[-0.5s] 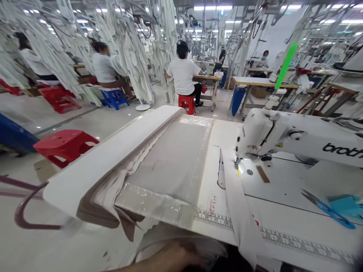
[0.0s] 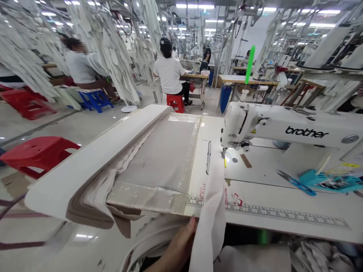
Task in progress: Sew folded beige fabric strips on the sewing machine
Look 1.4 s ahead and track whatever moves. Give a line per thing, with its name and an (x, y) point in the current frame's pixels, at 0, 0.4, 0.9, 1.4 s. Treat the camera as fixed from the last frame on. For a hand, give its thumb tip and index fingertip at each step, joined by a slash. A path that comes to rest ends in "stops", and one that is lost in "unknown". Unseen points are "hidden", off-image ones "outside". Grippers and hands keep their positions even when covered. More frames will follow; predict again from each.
folded beige fabric strip: (224, 199) (221, 200) (216, 202) (218, 204)

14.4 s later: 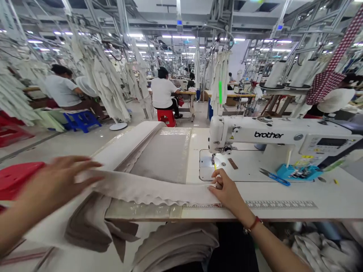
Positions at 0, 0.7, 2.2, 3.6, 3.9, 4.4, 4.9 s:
folded beige fabric strip: (154, 190) (172, 182) (168, 183) (163, 164) (164, 164) (164, 164) (166, 162)
left hand: (112, 170)/(118, 169) (222, 192)/(219, 188) unknown
right hand: (211, 187)/(214, 180) (237, 191)/(235, 190) (225, 215)/(223, 204) (222, 174)/(213, 171) (220, 175)/(210, 171) (223, 178)/(210, 171) (223, 171)/(212, 165)

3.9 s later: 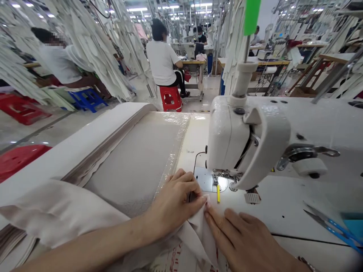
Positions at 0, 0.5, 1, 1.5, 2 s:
folded beige fabric strip: (94, 213) (89, 216) (101, 206) (101, 209) (98, 210)
left hand: (203, 195)/(198, 203) (200, 229)/(212, 215) (204, 209)/(214, 194) (210, 225)/(218, 195) (207, 199)/(209, 205)
right hand: (224, 234)/(205, 216) (230, 236)/(205, 212) (232, 216)/(212, 197) (230, 221)/(212, 202) (219, 252)/(202, 231)

